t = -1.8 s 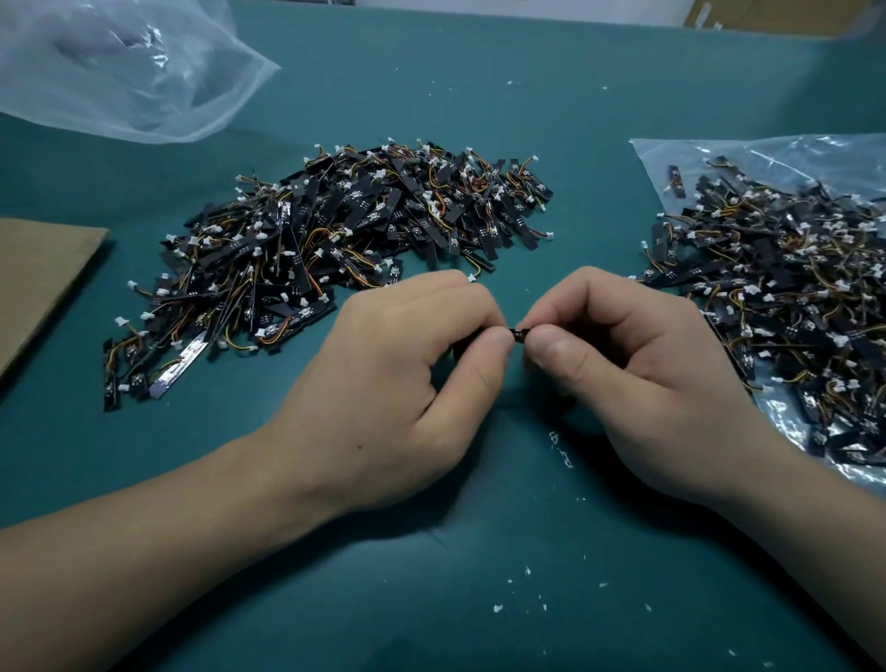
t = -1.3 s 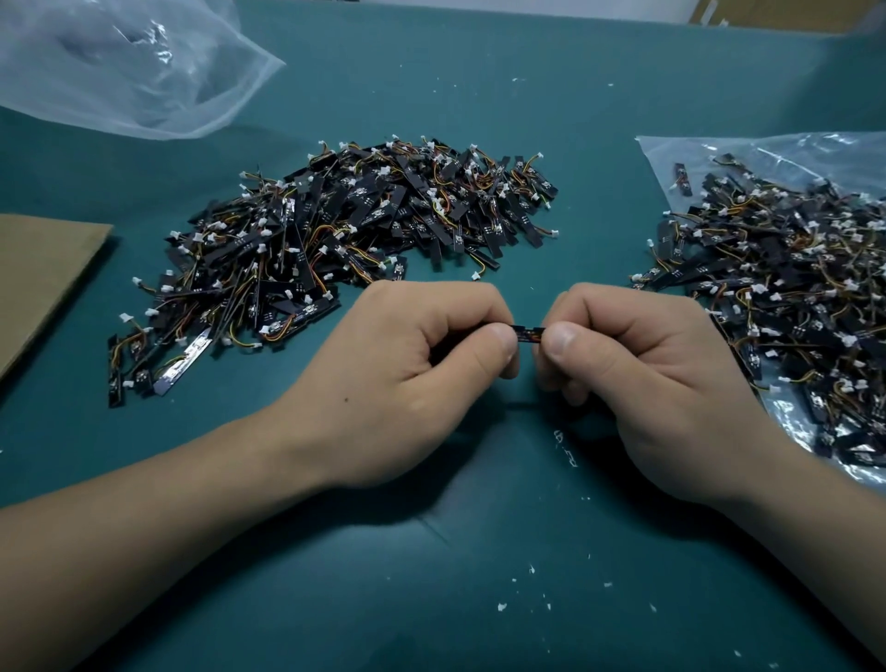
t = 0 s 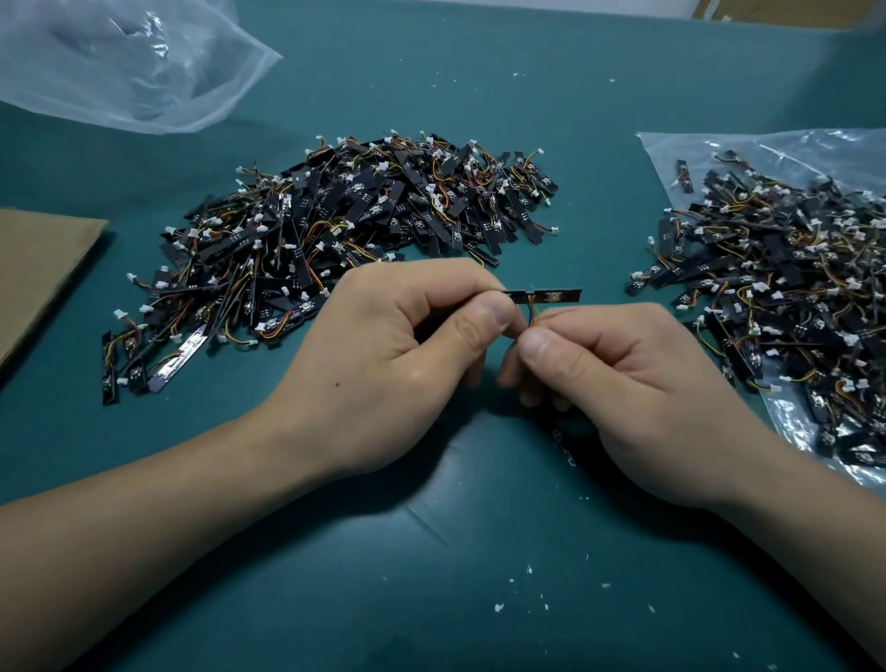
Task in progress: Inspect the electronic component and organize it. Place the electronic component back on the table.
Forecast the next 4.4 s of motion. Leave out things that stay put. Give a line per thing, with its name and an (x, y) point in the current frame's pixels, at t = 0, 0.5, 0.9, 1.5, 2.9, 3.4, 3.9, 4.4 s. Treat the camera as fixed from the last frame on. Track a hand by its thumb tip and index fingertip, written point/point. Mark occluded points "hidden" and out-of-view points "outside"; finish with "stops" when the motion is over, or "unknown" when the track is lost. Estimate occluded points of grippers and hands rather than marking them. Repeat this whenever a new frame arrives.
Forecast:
black circuit strip with wired connector: (532, 296) (526, 333) (528, 340) (532, 350) (748, 135) hidden hidden hidden
black circuit strip with wired connector: hidden hidden hidden hidden hidden (486, 325) (511, 317) (514, 356)
left hand: (497, 294)/(513, 333) (494, 330)/(504, 378) (498, 334)/(504, 379) (499, 341)/(499, 393) (457, 300)/(483, 246) (418, 337)/(494, 252) (486, 313)/(512, 285) (517, 318)/(527, 325)
right hand: (520, 329)/(507, 389) (552, 320)/(561, 382) (554, 326)/(564, 384) (556, 337)/(564, 398) (634, 255)/(583, 263) (520, 347)/(506, 296) (535, 316)/(532, 326) (525, 350)/(564, 404)

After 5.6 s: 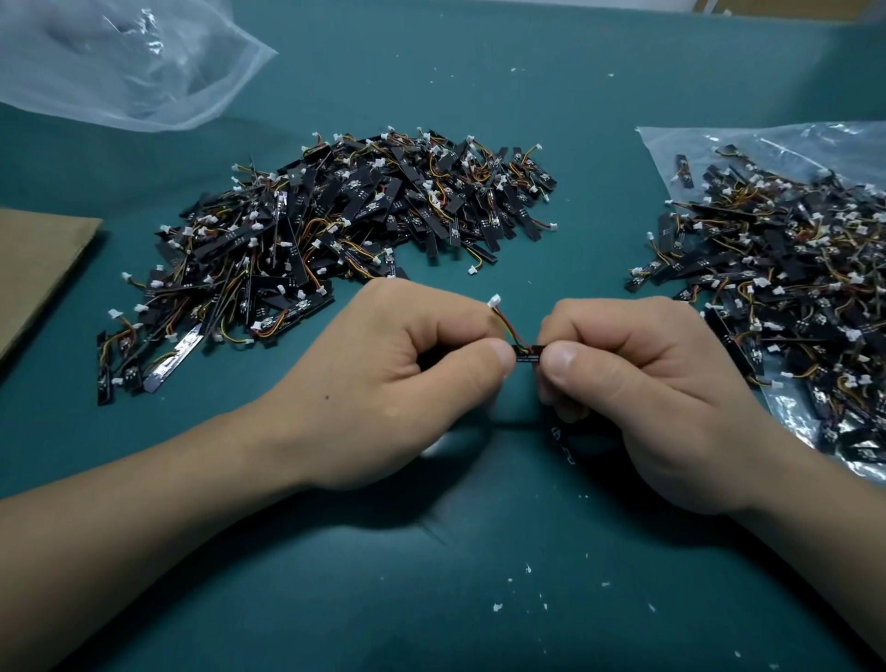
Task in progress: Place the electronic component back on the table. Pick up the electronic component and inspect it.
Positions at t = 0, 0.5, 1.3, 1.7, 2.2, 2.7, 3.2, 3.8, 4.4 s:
left hand: (498, 344)/(467, 400) (515, 345)/(457, 391) (499, 347)/(444, 400) (492, 347)/(444, 396) (490, 343)/(435, 388) (478, 329)/(426, 382) (418, 336)/(478, 283) (474, 359)/(525, 340) (518, 318)/(500, 320)
right hand: (551, 344)/(556, 397) (553, 355)/(579, 407) (547, 358)/(565, 411) (549, 352)/(564, 407) (529, 352)/(546, 404) (536, 336)/(576, 406) (543, 311)/(525, 317) (561, 334)/(527, 275) (533, 323)/(530, 335)

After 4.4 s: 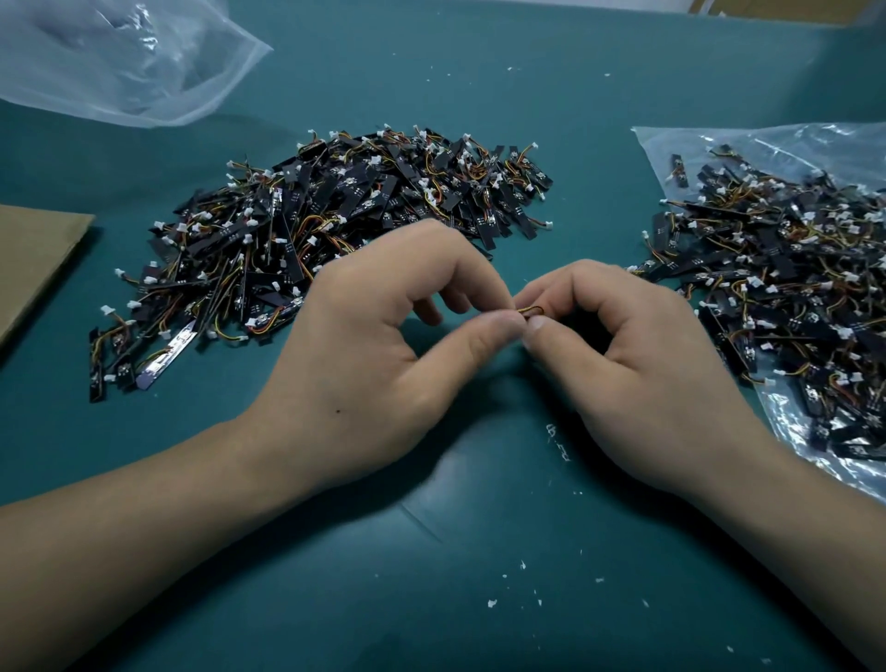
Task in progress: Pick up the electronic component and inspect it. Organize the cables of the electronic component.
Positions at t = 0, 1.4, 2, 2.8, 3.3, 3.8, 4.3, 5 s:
black circuit strip with wired connector: (527, 316) (532, 309) (513, 334) (523, 348) (514, 360) (514, 357) stops
left hand: (513, 314)/(495, 317) (518, 324)/(506, 345) (492, 338)/(455, 371) (499, 360)/(484, 409) (470, 366)/(444, 404) (473, 362)/(440, 401) (473, 359)/(437, 399) (480, 357)/(437, 395)
right hand: (528, 321)/(525, 333) (548, 292)/(546, 309) (543, 311)/(550, 378) (538, 353)/(522, 399) (535, 374)/(553, 411) (527, 367)/(544, 411) (524, 371)/(539, 414) (524, 362)/(539, 413)

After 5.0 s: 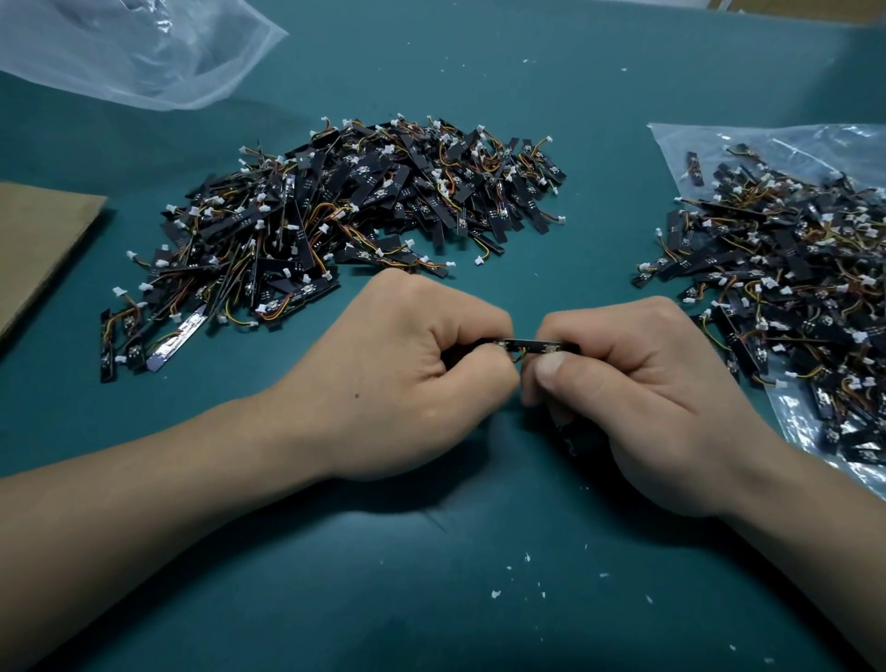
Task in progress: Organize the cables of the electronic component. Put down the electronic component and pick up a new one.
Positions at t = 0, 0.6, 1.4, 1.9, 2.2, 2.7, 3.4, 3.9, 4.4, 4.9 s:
black circuit strip with wired connector: (525, 345) (516, 341) (737, 201) (563, 313) (549, 310) hidden hidden hidden hidden hidden
black circuit strip with wired connector: hidden hidden hidden hidden hidden hidden (531, 310) (513, 307) (527, 289) hidden
black circuit strip with wired connector: hidden hidden hidden hidden hidden hidden (510, 297) (485, 273) (502, 261) (509, 291)
left hand: (491, 349)/(447, 385) (494, 344)/(452, 386) (478, 330)/(493, 277) (486, 332)/(488, 297) (489, 334)/(487, 298) (467, 324)/(489, 297) (465, 280)/(484, 282) (436, 242)/(462, 245) (471, 263)/(505, 247) (489, 265)/(515, 276)
right hand: (535, 356)/(547, 407) (538, 331)/(531, 396) (726, 200)/(673, 157) (542, 307)/(524, 381) (538, 323)/(518, 369) (596, 261)/(574, 223) (522, 330)/(514, 249) (521, 319)/(528, 326) (539, 310)/(536, 289) (518, 324)/(533, 322)

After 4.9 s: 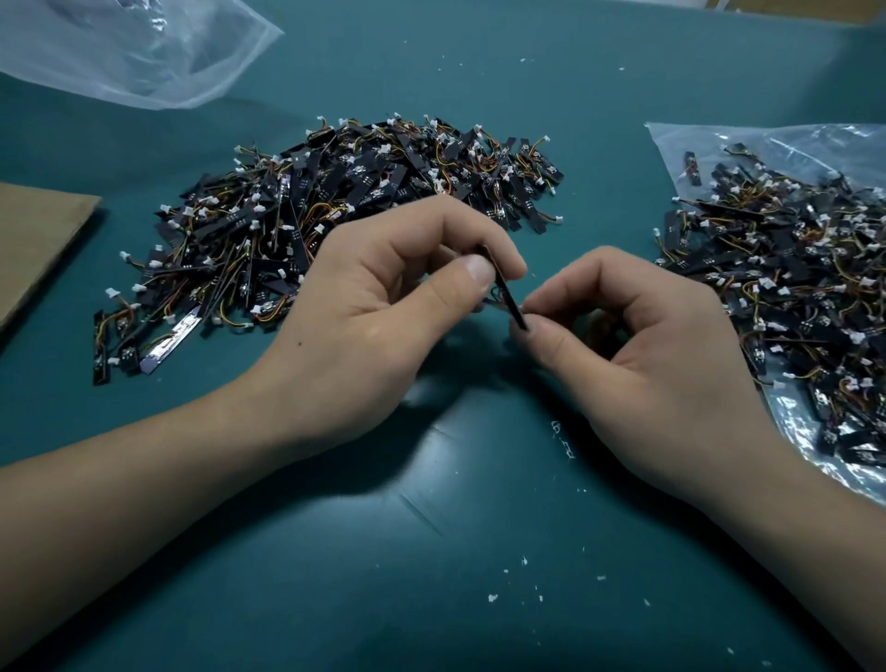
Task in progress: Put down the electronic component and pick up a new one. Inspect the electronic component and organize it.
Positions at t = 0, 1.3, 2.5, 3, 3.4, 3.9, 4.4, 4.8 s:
black circuit strip with wired connector: hidden (529, 303) (531, 320) (527, 335) (527, 332) (520, 332) (632, 213) hidden
black circuit strip with wired connector: (505, 292) hidden (442, 236) (442, 236) (442, 236) (442, 236) (472, 259) (495, 276)
left hand: (486, 266)/(512, 278) (495, 284)/(509, 283) (501, 310)/(477, 361) (497, 324)/(460, 372) (503, 322)/(469, 370) (486, 321)/(457, 365) (462, 248)/(477, 264) (441, 316)/(481, 305)
right hand: (515, 325)/(530, 323) (547, 301)/(541, 350) (550, 311)/(533, 361) (546, 325)/(526, 369) (546, 321)/(527, 366) (541, 327)/(528, 376) (601, 273)/(579, 340) (535, 320)/(515, 310)

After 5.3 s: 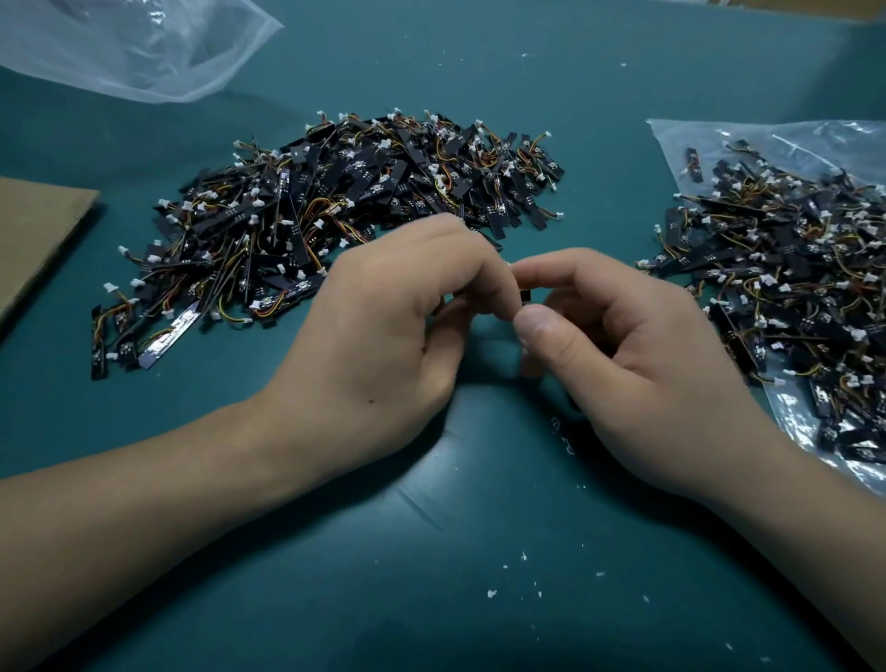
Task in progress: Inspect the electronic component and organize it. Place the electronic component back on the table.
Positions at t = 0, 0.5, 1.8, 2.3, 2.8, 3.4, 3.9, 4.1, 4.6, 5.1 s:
black circuit strip with wired connector: (523, 294) (527, 292) (533, 316) (536, 313) (533, 314) (536, 331) (531, 331) (528, 327) (524, 329) (880, 163)
left hand: (442, 311)/(497, 306) (499, 300)/(505, 258) (502, 306)/(485, 347) (512, 311)/(497, 347) (510, 313)/(490, 352) (511, 321)/(487, 362) (505, 316)/(485, 355) (506, 314)/(481, 354) (499, 313)/(475, 353) (494, 288)/(510, 292)
right hand: (521, 317)/(502, 290) (549, 292)/(550, 302) (561, 303)/(561, 361) (561, 302)/(561, 359) (557, 310)/(562, 364) (548, 329)/(561, 380) (548, 326)/(551, 379) (538, 328)/(552, 378) (533, 332)/(552, 384) (583, 274)/(547, 244)

